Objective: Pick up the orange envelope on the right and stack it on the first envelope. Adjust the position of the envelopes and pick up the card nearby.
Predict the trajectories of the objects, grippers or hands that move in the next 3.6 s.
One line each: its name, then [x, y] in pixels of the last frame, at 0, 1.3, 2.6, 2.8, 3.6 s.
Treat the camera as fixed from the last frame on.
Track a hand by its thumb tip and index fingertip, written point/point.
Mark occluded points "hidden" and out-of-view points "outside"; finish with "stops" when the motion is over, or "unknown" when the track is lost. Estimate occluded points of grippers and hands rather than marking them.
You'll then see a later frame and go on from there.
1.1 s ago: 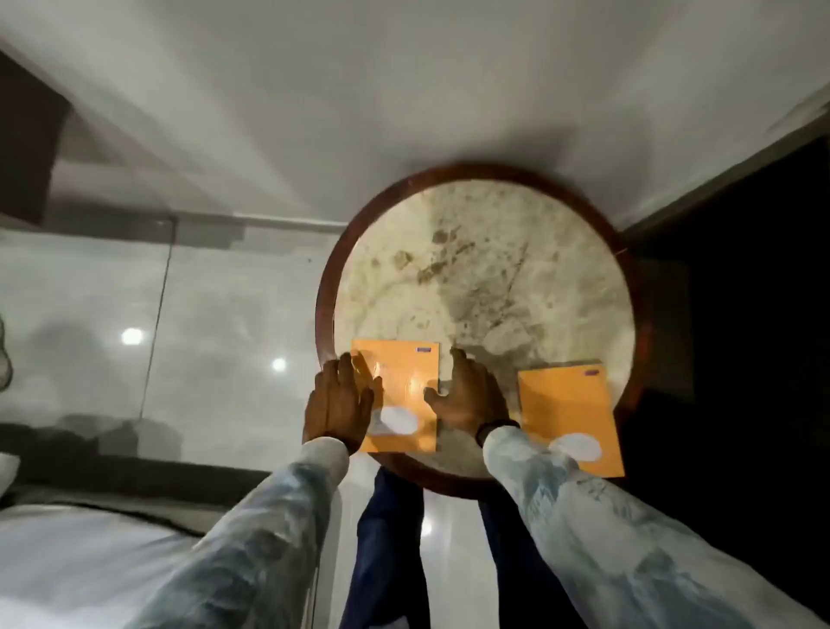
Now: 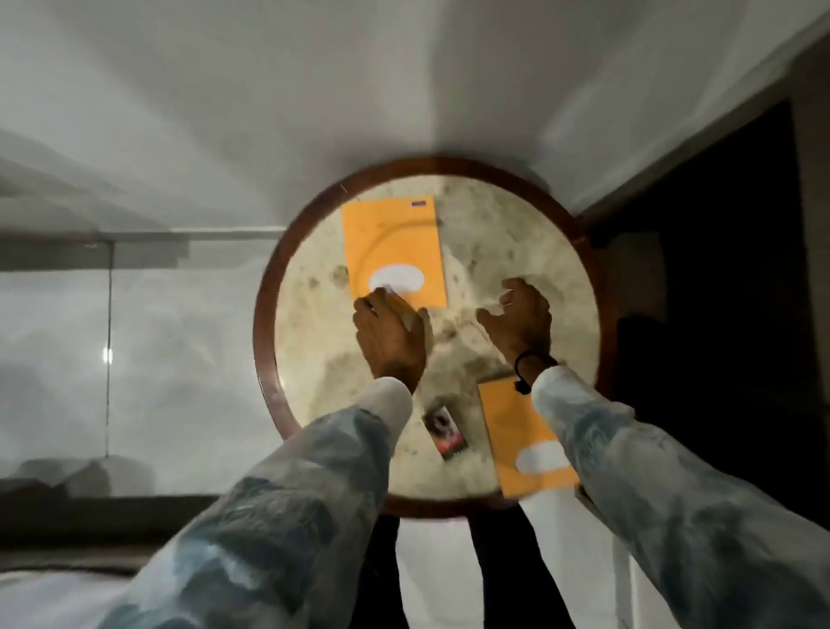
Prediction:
orange envelope with white label: [529, 434] [387, 251] stops
small red and black card: [445, 432] [445, 432] [445, 432] [445, 432] [490, 272]
left hand: [422, 311]/[383, 298] [366, 256]/[344, 256] [371, 254]/[338, 243] [368, 251]/[329, 230] [418, 270]/[395, 227]
right hand: [475, 314]/[498, 292] [409, 274]/[436, 268] [409, 239]/[422, 252] [424, 253]/[438, 251] [473, 278]/[500, 255]

